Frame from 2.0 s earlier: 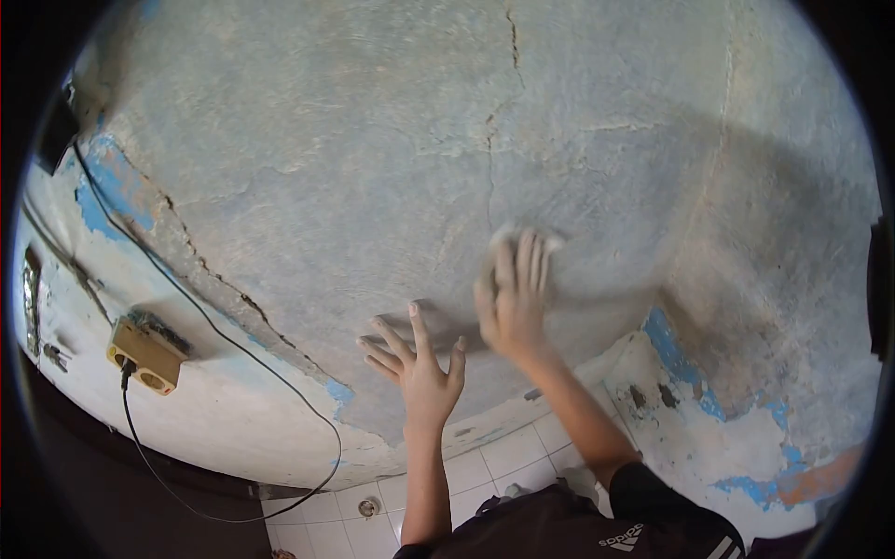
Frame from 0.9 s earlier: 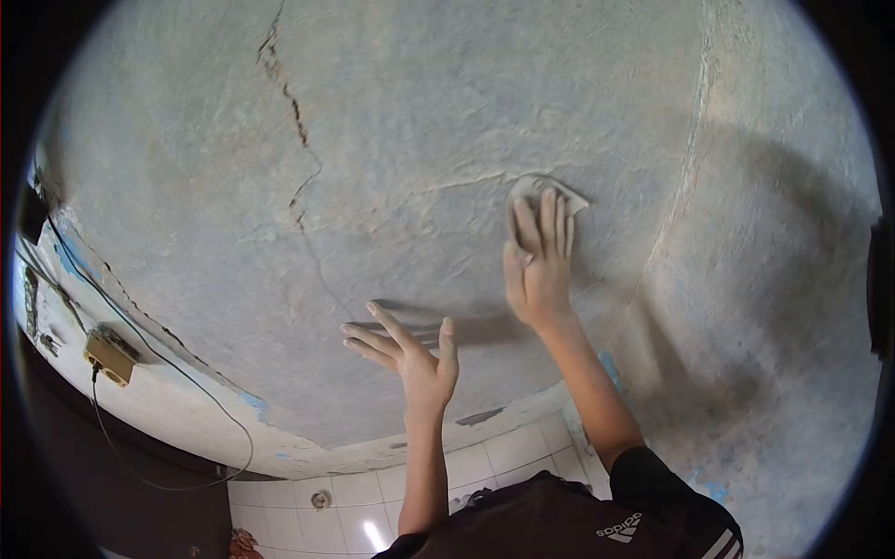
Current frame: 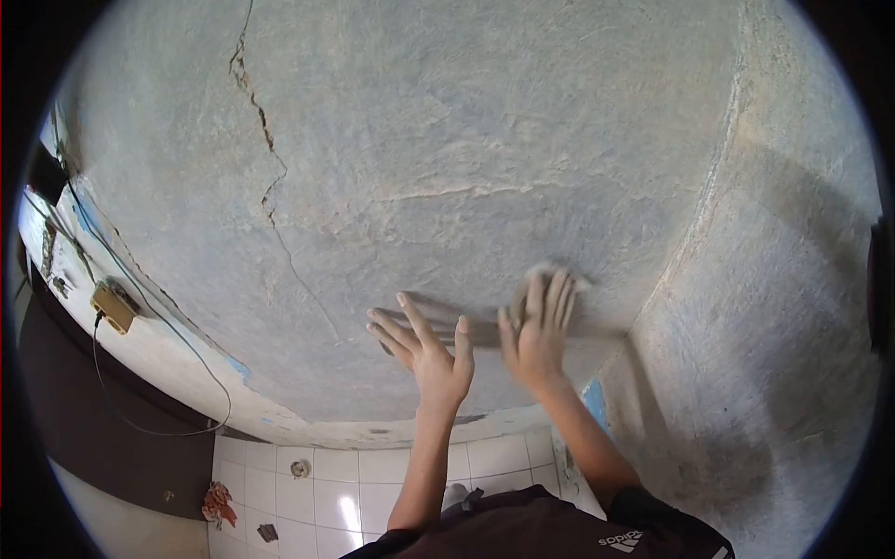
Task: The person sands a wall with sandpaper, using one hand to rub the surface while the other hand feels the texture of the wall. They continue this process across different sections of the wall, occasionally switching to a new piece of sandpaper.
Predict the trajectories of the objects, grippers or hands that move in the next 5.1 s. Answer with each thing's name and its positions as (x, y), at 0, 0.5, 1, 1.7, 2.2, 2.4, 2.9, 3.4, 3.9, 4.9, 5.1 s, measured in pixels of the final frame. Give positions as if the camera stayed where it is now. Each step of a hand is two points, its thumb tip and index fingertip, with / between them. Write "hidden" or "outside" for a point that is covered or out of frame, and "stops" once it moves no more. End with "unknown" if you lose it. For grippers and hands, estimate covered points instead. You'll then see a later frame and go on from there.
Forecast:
folded pale sandpaper: (551, 288) (437, 288) (321, 310) (351, 316) (431, 307) (502, 224) (555, 217) (484, 207) (324, 270) (358, 300) (386, 320)
left hand: (464, 324)/(397, 299) (368, 332)/(323, 301) (291, 346)/(274, 311) (312, 352)/(292, 316) (382, 336)/(349, 304) (416, 330)/(376, 300) (427, 327)/(383, 301) (348, 334)/(324, 302) (285, 348)/(269, 316) (307, 348)/(283, 313) (323, 345)/(294, 308)
right hand: (505, 318)/(537, 275) (388, 321)/(414, 272) (292, 331)/(306, 297) (331, 335)/(336, 303) (423, 330)/(409, 288) (477, 268)/(477, 213) (521, 259)/(534, 203) (444, 258)/(456, 198) (298, 309)/(312, 263) (329, 329)/(347, 289) (360, 343)/(378, 304)

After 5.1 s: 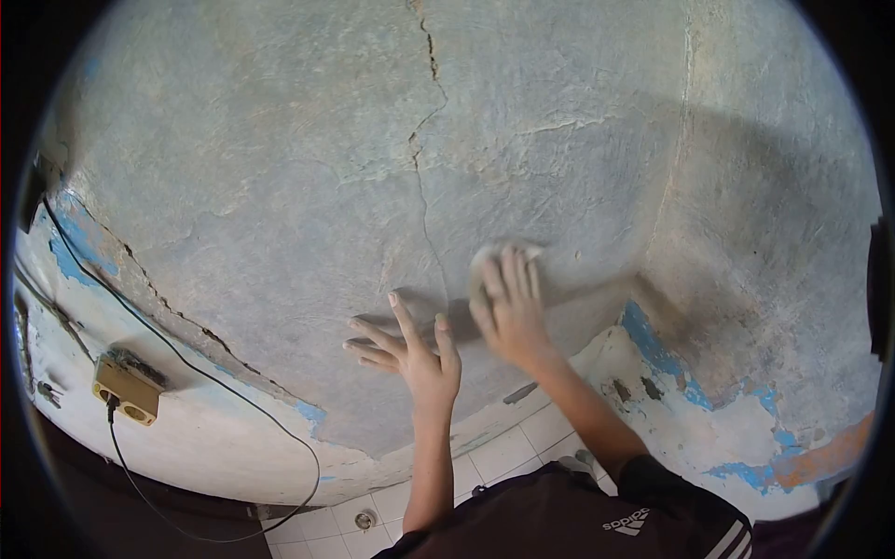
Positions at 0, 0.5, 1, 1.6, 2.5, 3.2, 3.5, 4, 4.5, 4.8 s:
folded pale sandpaper: (503, 268) (596, 193) (655, 162) (655, 124) (622, 149) (609, 135) (596, 123) (572, 116) (523, 166) (480, 227)
left hand: (440, 323)/(395, 295) (540, 273)/(499, 246) (601, 231)/(567, 207) (600, 237)/(572, 212) (597, 250)/(571, 225) (587, 257)/(558, 232) (572, 264)/(540, 241) unknown
right hand: (479, 304)/(490, 256) (577, 231)/(585, 188) (635, 182)/(648, 148) (635, 155)/(644, 117) (600, 185)/(609, 140) (585, 179)/(591, 127) (579, 173)/(580, 118) (542, 178)/(557, 108) (480, 223)/(499, 160) (445, 272)/(460, 216)

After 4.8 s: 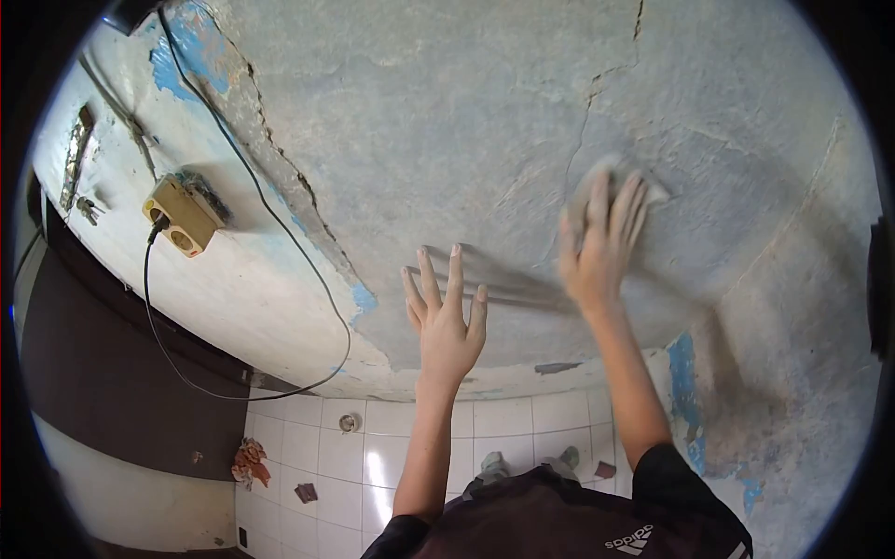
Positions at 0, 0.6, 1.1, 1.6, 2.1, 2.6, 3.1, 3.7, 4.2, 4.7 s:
folded pale sandpaper: (615, 190) (538, 182) (519, 282) (568, 257) (616, 252) (664, 238) (708, 249) (726, 250) (728, 248) (738, 248)
left hand: (482, 295)/(458, 253) (465, 303)/(434, 260) (470, 311)/(440, 266) (492, 311)/(465, 266) (524, 308)/(502, 262) (591, 293)/(555, 247) (656, 284)/(624, 246) (689, 285)/(663, 250) (690, 284)/(664, 249) unknown
right hand: (566, 216)/(601, 172) (496, 219)/(511, 170) (495, 299)/(507, 266) (530, 275)/(547, 238) (581, 269)/(611, 237) (631, 260)/(656, 225) (685, 267)/(703, 237) (707, 265)/(720, 236) (704, 261)/(723, 234) (713, 259)/(737, 234)

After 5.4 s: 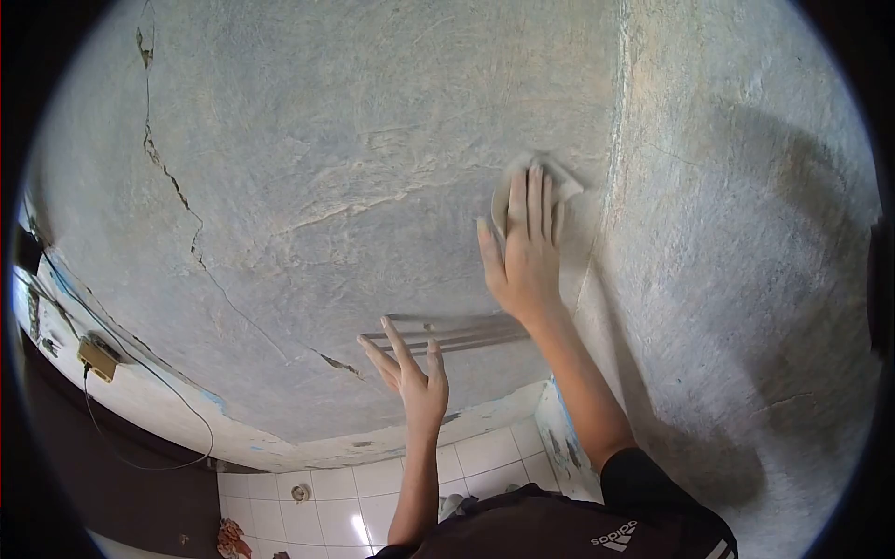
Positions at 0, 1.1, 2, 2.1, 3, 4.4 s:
folded pale sandpaper: (533, 194) (373, 324) (254, 372) (264, 368) (262, 368) (483, 296)
left hand: (433, 345)/(385, 320) (311, 356)/(269, 334) (225, 387)/(203, 366) (227, 385)/(205, 364) (227, 387)/(201, 365) (412, 348)/(364, 318)
right hand: (483, 230)/(522, 177) (347, 361)/(361, 315) (247, 393)/(242, 360) (256, 393)/(250, 359) (245, 386)/(260, 353) (453, 318)/(481, 278)

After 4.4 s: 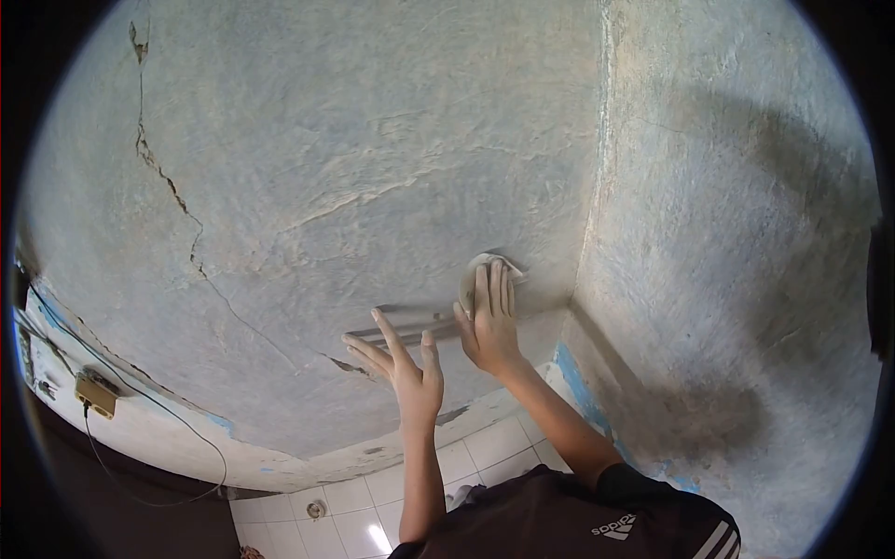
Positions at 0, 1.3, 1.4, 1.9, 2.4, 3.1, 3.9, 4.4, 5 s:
folded pale sandpaper: (491, 278) (420, 224) (400, 295) (290, 330) (226, 352) (285, 403) (377, 283) (481, 225) (516, 242)
left hand: (427, 338)/(375, 313) (369, 344)/(331, 324) unknown
right hand: (463, 303)/(487, 261) (391, 278)/(403, 214) (380, 341)/(384, 288) (279, 366)/(276, 323) (222, 381)/(211, 344) (274, 417)/(277, 386) (332, 318)/(368, 270) (444, 267)/(472, 214) (484, 281)/(508, 230)

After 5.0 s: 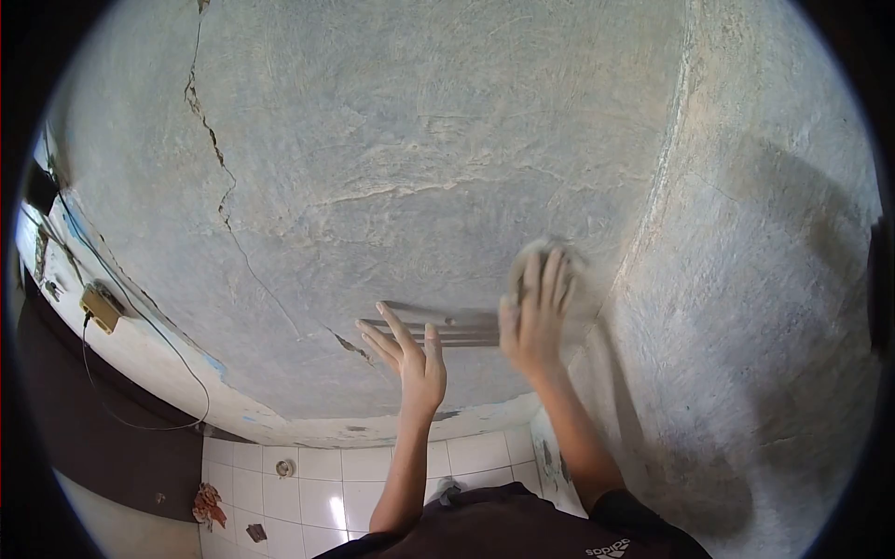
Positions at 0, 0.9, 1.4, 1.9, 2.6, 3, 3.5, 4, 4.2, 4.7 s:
folded pale sandpaper: (544, 270) (517, 247) (443, 201) (306, 267) (257, 339) (267, 336) (381, 373) (404, 357) (396, 372) (454, 365)
left hand: (434, 329)/(381, 306) (424, 344)/(384, 311) (294, 333)/(274, 306) (229, 356)/(218, 331) (226, 360)/(212, 333) unknown
right hand: (503, 301)/(539, 256) (476, 287)/(504, 235) (388, 246)/(436, 186) (277, 294)/(313, 253) (248, 357)/(249, 324) (251, 358)/(248, 332) (353, 382)/(385, 372) (375, 366)/(408, 354) (375, 380)/(403, 366) (425, 375)/(456, 349)

